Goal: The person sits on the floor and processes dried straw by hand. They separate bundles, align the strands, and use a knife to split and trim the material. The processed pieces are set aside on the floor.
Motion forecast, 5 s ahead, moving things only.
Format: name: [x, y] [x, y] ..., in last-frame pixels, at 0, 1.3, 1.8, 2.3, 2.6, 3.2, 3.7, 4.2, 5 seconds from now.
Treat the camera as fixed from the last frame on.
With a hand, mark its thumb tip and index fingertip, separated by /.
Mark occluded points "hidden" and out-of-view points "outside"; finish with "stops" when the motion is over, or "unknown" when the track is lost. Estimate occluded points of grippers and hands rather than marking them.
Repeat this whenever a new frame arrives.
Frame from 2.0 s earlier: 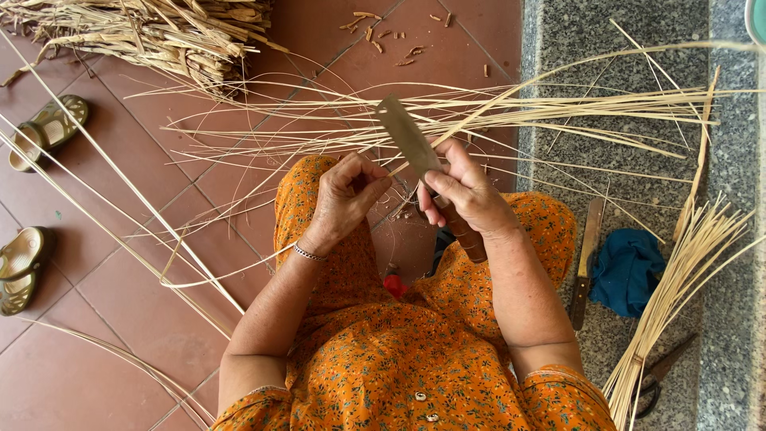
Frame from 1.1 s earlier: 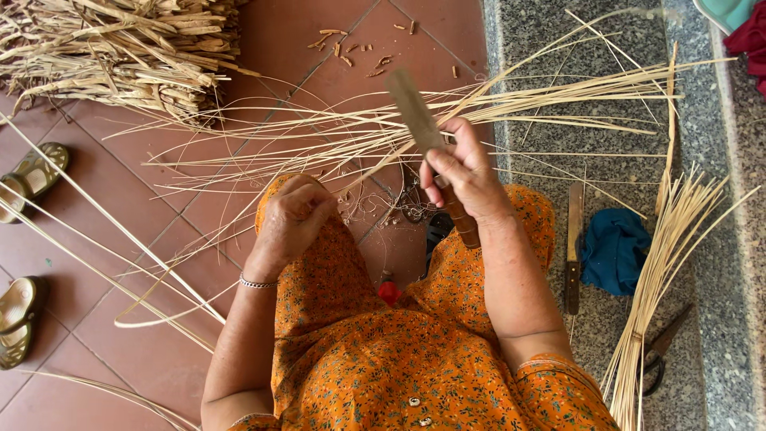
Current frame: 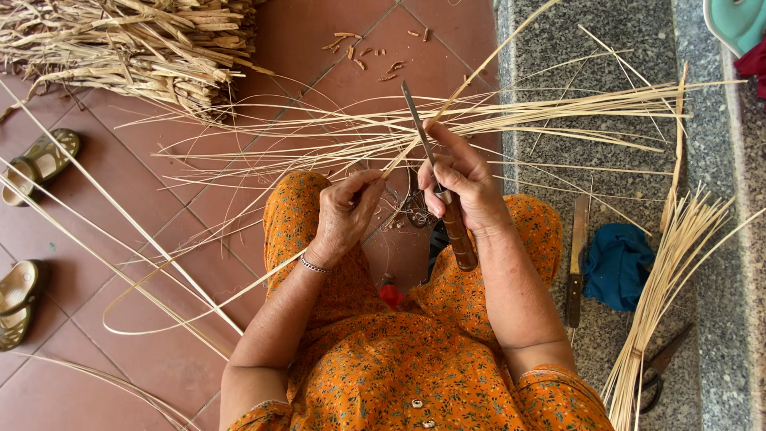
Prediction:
wooden-handled knife: [438, 182] [465, 161] [487, 154] [469, 168] [419, 170] [385, 178] [420, 165] [466, 140] [436, 158]
long thin straw strip: [383, 175] [305, 94] [372, 58] [452, 15] [354, 65] [405, 113] [398, 127] [391, 117] [364, 127]
left hand: [382, 183]/[384, 175] [277, 78]/[285, 84] unknown
right hand: [438, 164]/[425, 123] [461, 139]/[461, 110] [497, 119]/[489, 103] [474, 150]/[456, 136] [420, 161]/[396, 118] [378, 168]/[365, 141] [417, 152]/[400, 121] [466, 121]/[459, 75] [435, 145]/[425, 97]

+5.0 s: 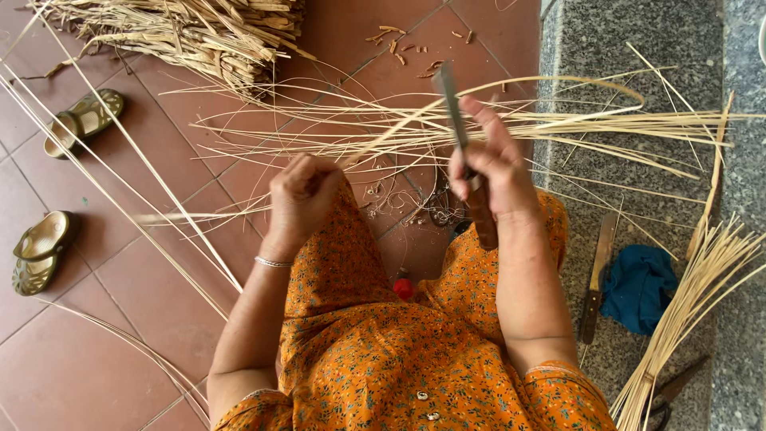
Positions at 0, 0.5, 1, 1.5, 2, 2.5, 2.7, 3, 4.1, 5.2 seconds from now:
wooden-handled knife: [468, 163] [427, 165] [620, 133] [500, 172] [376, 215] [408, 173] [365, 222] [395, 194] [403, 188] [367, 229]
long thin straw strip: [401, 125] [409, 141] [295, 164] [359, 76] [401, 83] [414, 91] [408, 91] [397, 93] [378, 98] [397, 118]
left hand: [335, 173]/[330, 172] [361, 182]/[355, 182] [305, 162]/[307, 163] [305, 173]/[311, 174] [329, 201]/[334, 201] [305, 213]/[310, 217] [308, 212]/[314, 215] [305, 214]/[310, 216] [308, 219]/[315, 219] [321, 215]/[329, 218]
right hand: [470, 150]/[464, 101] [421, 161]/[420, 129] [643, 122]/[682, 103] [504, 137]/[508, 103] [365, 199]/[339, 175] [401, 163]/[370, 133] [353, 207]/[328, 188] [377, 175]/[353, 152] [391, 163]/[364, 139] [357, 210]/[333, 192]

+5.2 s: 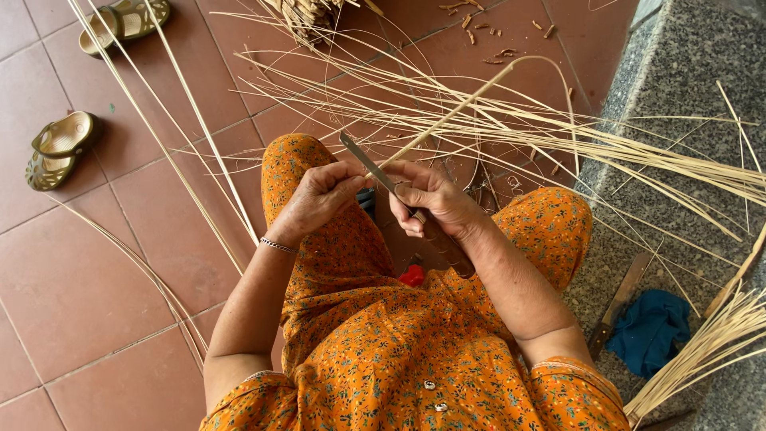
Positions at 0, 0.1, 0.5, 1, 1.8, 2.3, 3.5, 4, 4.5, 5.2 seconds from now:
wooden-handled knife: [409, 207] [417, 202] [479, 157] [487, 144] [440, 174] [423, 196] [401, 197] [392, 211] [434, 174] [442, 162]
long thin straw strip: [473, 96] [475, 91] [475, 94] [484, 90] [448, 87] [443, 99] [391, 128] [402, 152] [390, 152] [395, 124]
left hand: [363, 181]/[369, 185] [363, 181]/[370, 185] [355, 179]/[361, 187] [352, 182]/[353, 180] [348, 198]/[358, 210] [347, 198]/[357, 210] [361, 177]/[376, 186] [353, 191]/[365, 192] [325, 207]/[335, 218] [240, 235]/[246, 201]
right hand: [406, 185]/[381, 160] [409, 184]/[385, 159] [476, 140]/[444, 107] [489, 123]/[470, 93] [433, 156]/[408, 127] [411, 169]/[386, 145] [399, 178]/[378, 149] [386, 190]/[364, 168] [424, 155]/[393, 134] [441, 137]/[423, 125]

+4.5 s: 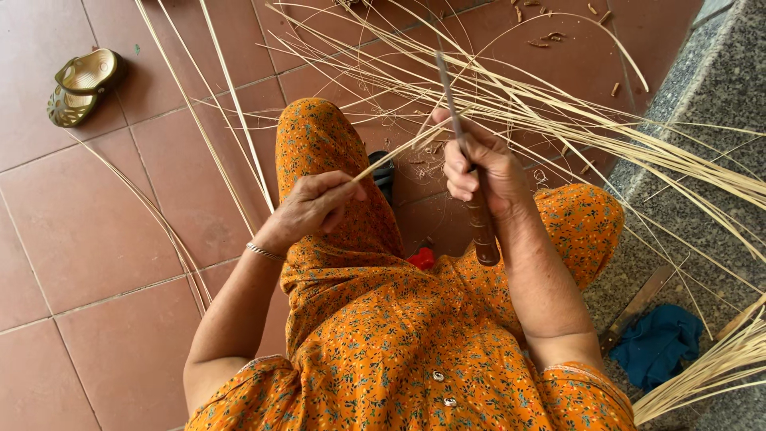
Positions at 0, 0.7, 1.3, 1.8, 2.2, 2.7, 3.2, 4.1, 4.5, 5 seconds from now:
wooden-handled knife: [469, 164] [476, 153] [478, 153] [465, 178] [508, 146] [548, 134] [451, 166] [583, 128] [602, 127] [640, 177]
long thin straw strip: [425, 135] [432, 105] [444, 101] [470, 122] [439, 127] [393, 142] [424, 142] [305, 165] [91, 123] [206, 213]
left hand: [350, 186]/[358, 198] [264, 205]/[275, 171] [424, 124]/[419, 126] [387, 163]/[396, 169] [309, 174]/[322, 178] [232, 198]/[239, 191] [415, 149]/[415, 140] [275, 172]/[282, 169] [103, 145]/[107, 147] [222, 201]/[222, 202]
right hand: [462, 142]/[430, 117] [479, 125]/[461, 111] [481, 127]/[473, 113] [458, 152]/[435, 119] [507, 121]/[485, 96] [553, 102]/[538, 74] [453, 147]/[440, 122] [609, 97]/[599, 68] [629, 94]/[619, 75] [677, 133]/[660, 122]

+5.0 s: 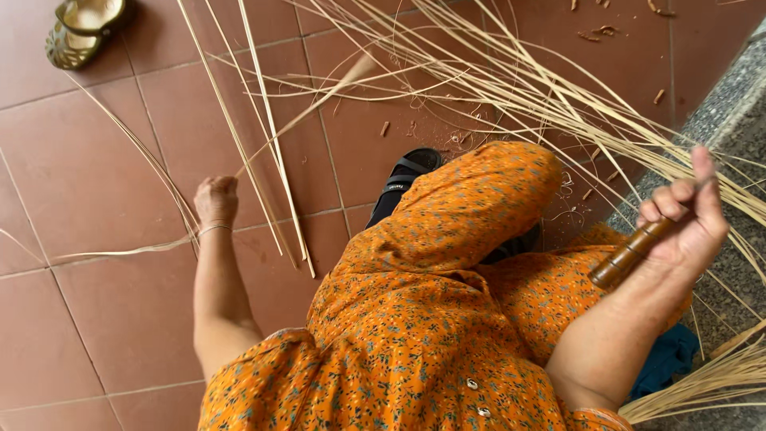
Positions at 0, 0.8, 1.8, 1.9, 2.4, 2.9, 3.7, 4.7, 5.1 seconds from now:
wooden-handled knife: [670, 218] [686, 238] [680, 236] [681, 233] [685, 221] [612, 214] [607, 208] outside outside
long thin straw strip: [221, 192] [218, 251] stops
long thin straw strip: hidden hidden [438, 72] [458, 82] [492, 108] [563, 136] [609, 151] [633, 143] [662, 183]
left hand: [235, 179]/[235, 180] [435, 126]/[439, 106] [453, 80]/[446, 88] [466, 84]/[461, 89] [493, 113]/[483, 121] [526, 113]/[529, 122] [540, 149]/[543, 146] [474, 137]/[475, 143] [474, 169]/[482, 177]
right hand: [717, 181]/[701, 167] [727, 214]/[711, 195] [734, 204]/[723, 188] [731, 201]/[721, 185] [725, 202]/[707, 178] [627, 194]/[615, 154] [630, 181]/[634, 139] outside outside

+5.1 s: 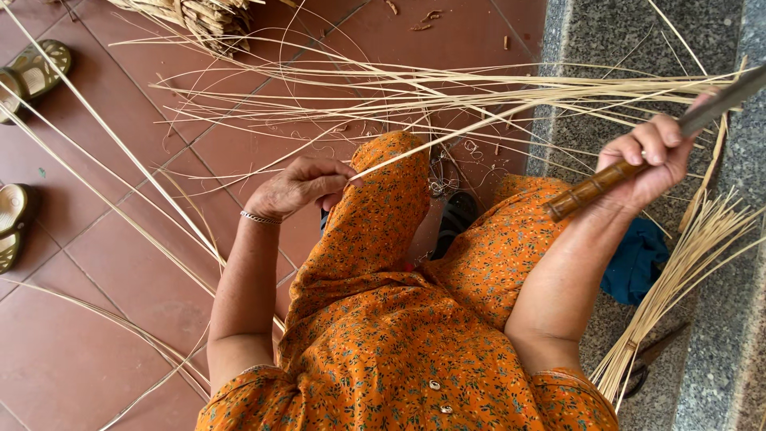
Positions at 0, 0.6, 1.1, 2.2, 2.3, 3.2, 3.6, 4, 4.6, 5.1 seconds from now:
wooden-handled knife: [656, 146] [453, 180] [506, 161] [474, 181] [486, 171] [541, 153] [593, 148] [617, 158] [614, 180] [438, 182]
long thin straw strip: [503, 116] [495, 112] [493, 118] [497, 123] [492, 124] [482, 132] [458, 136] [360, 136] [233, 45] [430, 90]
left hand: [343, 181]/[357, 183] [415, 164]/[422, 161] [403, 171]/[410, 165] [389, 186]/[389, 184] [381, 189]/[381, 186] [310, 193]/[313, 186] [263, 182]/[266, 178] [207, 168]/[209, 161] [196, 137]/[200, 135] [386, 155]/[394, 148]
right hand: [696, 126]/[708, 95] [455, 170]/[441, 135] [502, 147]/[495, 111] [469, 171]/[456, 146] [489, 160]/[476, 135] [550, 140]/[547, 117] [609, 138]/[606, 108] [637, 139]/[637, 114] [650, 152]/[646, 125] [441, 176]/[425, 131]

